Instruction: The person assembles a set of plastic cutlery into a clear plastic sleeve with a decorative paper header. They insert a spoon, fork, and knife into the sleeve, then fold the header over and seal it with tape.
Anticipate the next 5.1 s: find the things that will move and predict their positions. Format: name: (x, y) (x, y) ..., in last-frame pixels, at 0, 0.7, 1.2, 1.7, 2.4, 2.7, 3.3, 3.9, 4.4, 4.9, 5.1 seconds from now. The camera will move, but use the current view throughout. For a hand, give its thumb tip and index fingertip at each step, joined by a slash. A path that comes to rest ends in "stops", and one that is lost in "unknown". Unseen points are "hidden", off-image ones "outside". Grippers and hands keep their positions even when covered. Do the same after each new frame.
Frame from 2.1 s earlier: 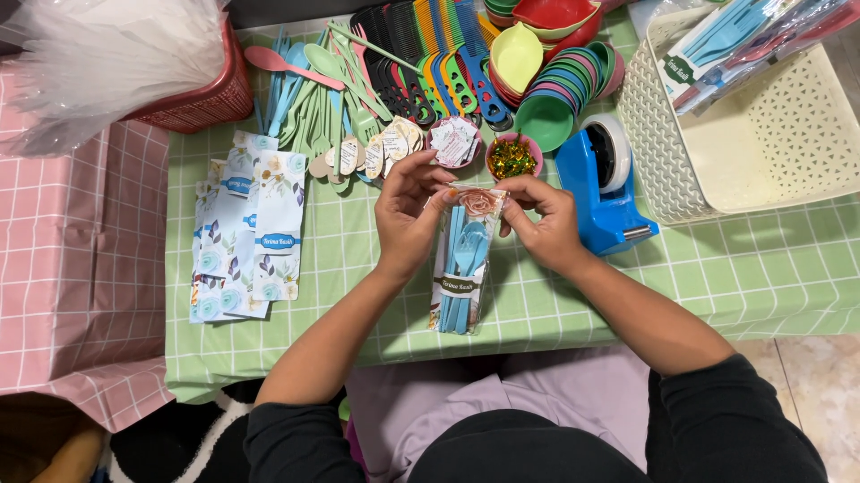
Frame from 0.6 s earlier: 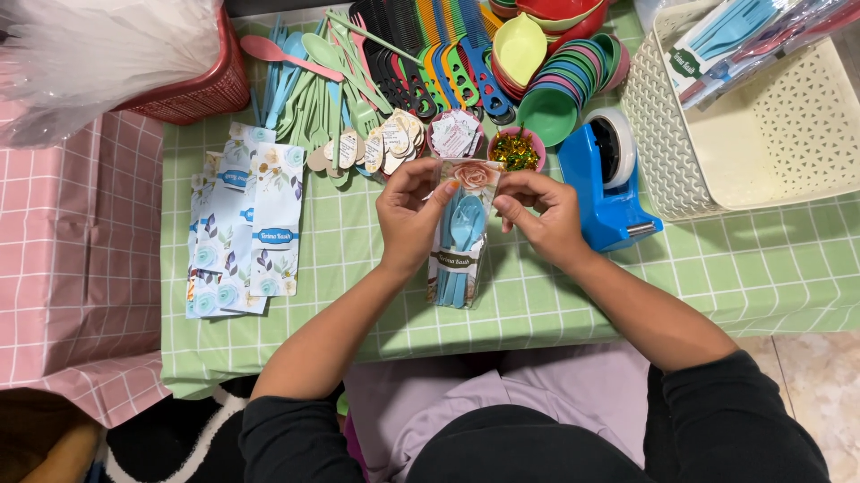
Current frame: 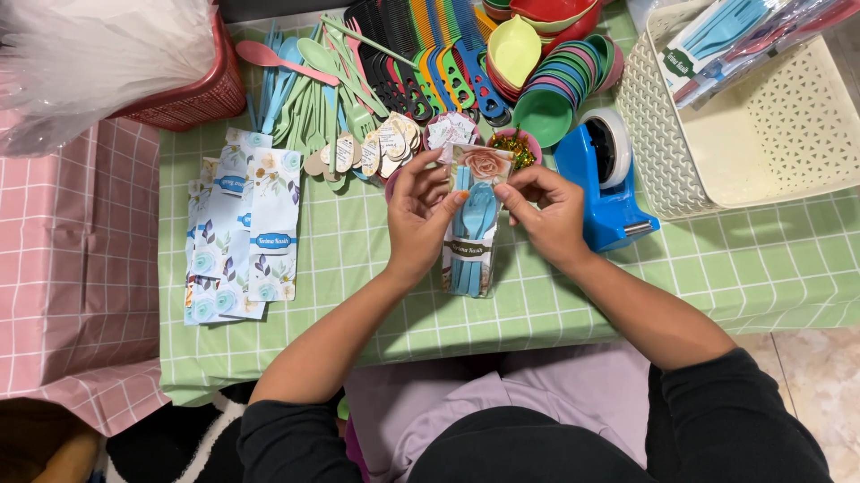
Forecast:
blue cutlery set in clear sleeve with floral card: (473, 221) (486, 196) (466, 219) (466, 223) (488, 204) (477, 211) (497, 243) (496, 256) stops
left hand: (464, 191)/(436, 148) (491, 245)/(473, 186) (444, 186)/(456, 181) (447, 184)/(459, 187) (452, 177)/(462, 186) (448, 175)/(457, 180) (487, 197)/(484, 178) (483, 195)/(476, 178) (475, 185)/(486, 169) (474, 190)/(476, 184) (485, 202)/(480, 183)
right hand: (498, 185)/(503, 187) (482, 219)/(484, 193) (463, 234)/(455, 221) (487, 230)/(481, 221) (492, 197)/(487, 179) (484, 204)/(479, 197) (511, 175)/(505, 157) (504, 179)/(500, 170) (515, 177)/(504, 175) (531, 196)/(505, 204) (526, 196)/(504, 202)

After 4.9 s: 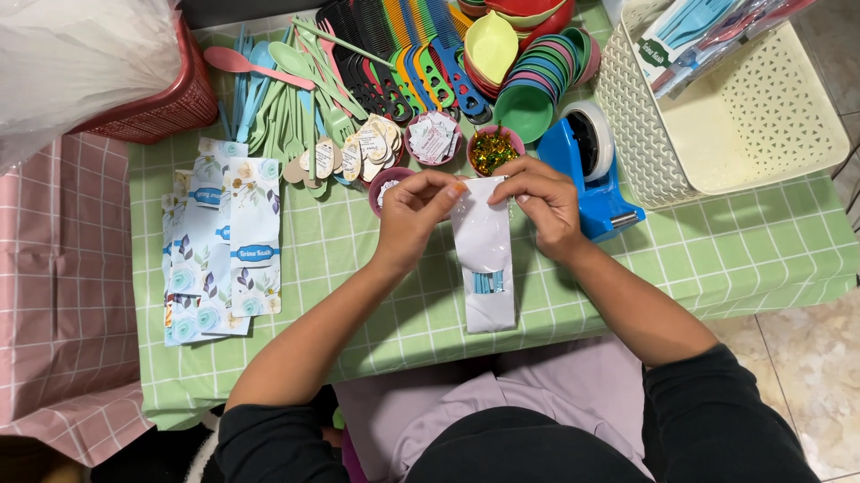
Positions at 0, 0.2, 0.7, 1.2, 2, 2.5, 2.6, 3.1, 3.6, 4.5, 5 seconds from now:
left hand: (461, 190)/(464, 183) (474, 201)/(467, 183) (476, 201)/(497, 180) (450, 195)/(465, 178) (458, 207)/(474, 189) (461, 208)/(476, 193) stops
right hand: (520, 194)/(495, 203) (516, 193)/(494, 200) (498, 187)/(493, 182) (484, 189)/(474, 186) (627, 192)/(623, 193) (616, 197)/(613, 204) (616, 198)/(610, 206) (635, 170)/(632, 175) (634, 200)/(636, 187) (654, 231)/(663, 202) (637, 235)/(649, 215)

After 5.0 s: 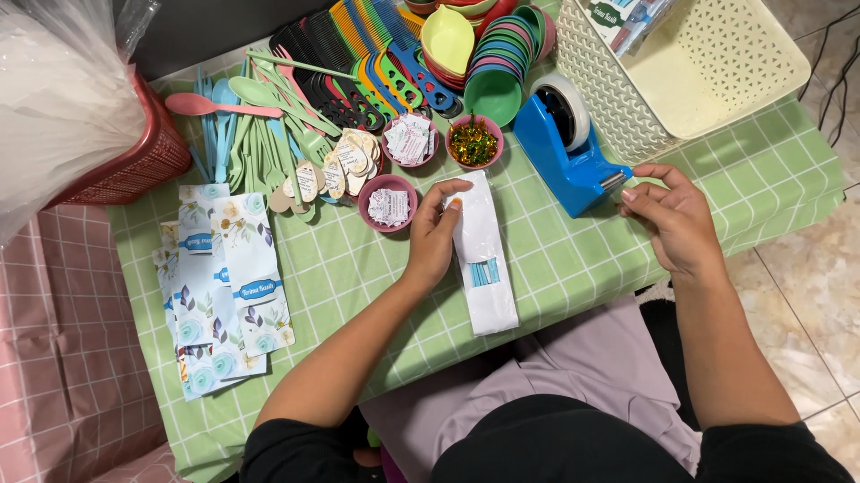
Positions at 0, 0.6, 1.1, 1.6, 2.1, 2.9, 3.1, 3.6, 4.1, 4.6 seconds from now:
small piece of clear tape: hidden hidden hidden hidden hidden hidden (615, 230) (591, 259) (482, 231) (471, 227)
left hand: (458, 203)/(467, 186) (455, 205)/(469, 187) (455, 205)/(469, 187) (455, 206)/(469, 188) (456, 206)/(470, 188) (457, 206)/(471, 188) (456, 207)/(471, 189) (445, 202)/(454, 179) (445, 212)/(456, 187) (447, 216)/(457, 190)
right hand: (627, 194)/(635, 173) (617, 191)/(652, 151) (612, 192)/(610, 172) (612, 191)/(648, 143) (613, 196)/(655, 146) (604, 207)/(639, 154) (608, 213)/(640, 163) (590, 252)/(610, 232) (488, 226)/(509, 208) (476, 217)/(493, 194)

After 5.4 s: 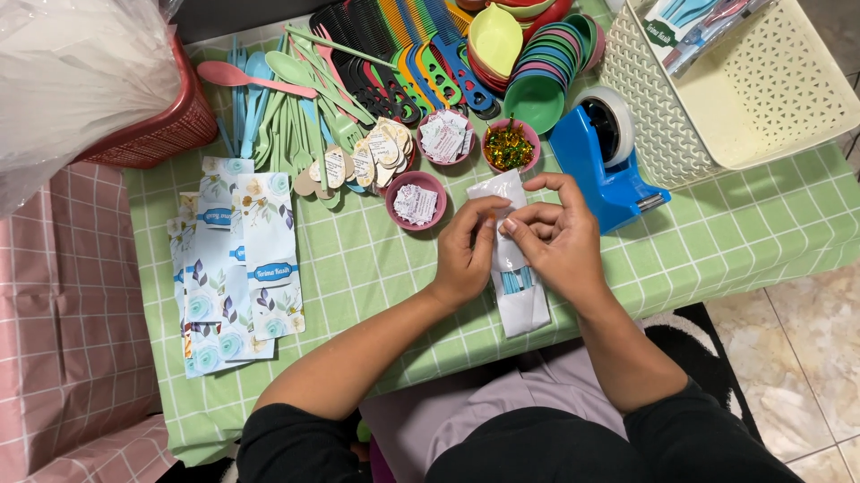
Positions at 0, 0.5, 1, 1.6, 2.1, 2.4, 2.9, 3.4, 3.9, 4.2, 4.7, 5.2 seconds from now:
blue cutlery set in clear sleeve with floral card: (511, 255) (514, 259) (522, 261) (533, 269) (527, 250) (529, 252) (528, 250) (528, 250) (519, 227) (523, 224) (543, 250) (577, 254)
left hand: (486, 215)/(505, 203) (492, 219)/(510, 211) (495, 223)/(513, 212) (512, 234)/(530, 222) (499, 219)/(516, 204) (503, 221)/(518, 204) (497, 221)/(499, 193) (505, 230)/(485, 169) (495, 212)/(470, 158) (482, 224)/(450, 156) (476, 211)/(466, 162) (506, 214)/(520, 221)
right hand: (510, 221)/(529, 187) (523, 219)/(523, 186) (533, 218)/(527, 196) (545, 218)/(541, 208) (564, 212)/(560, 196) (529, 215)/(559, 187) (538, 227)/(557, 199) (553, 214)/(563, 186) (495, 262)/(521, 186) (522, 249)/(538, 179) (565, 247)/(505, 234) (576, 262)/(598, 279)

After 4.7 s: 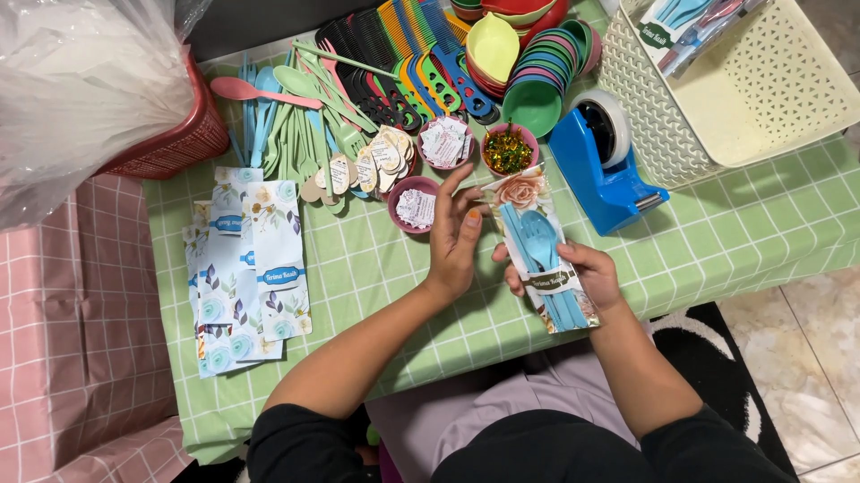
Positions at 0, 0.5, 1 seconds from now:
blue cutlery set in clear sleeve with floral card: (540, 251) (573, 254) outside
left hand: (473, 214)/(463, 167) (502, 217)/(517, 223) (511, 221)/(524, 225)
right hand: (561, 248)/(503, 236) (572, 262)/(595, 279) outside

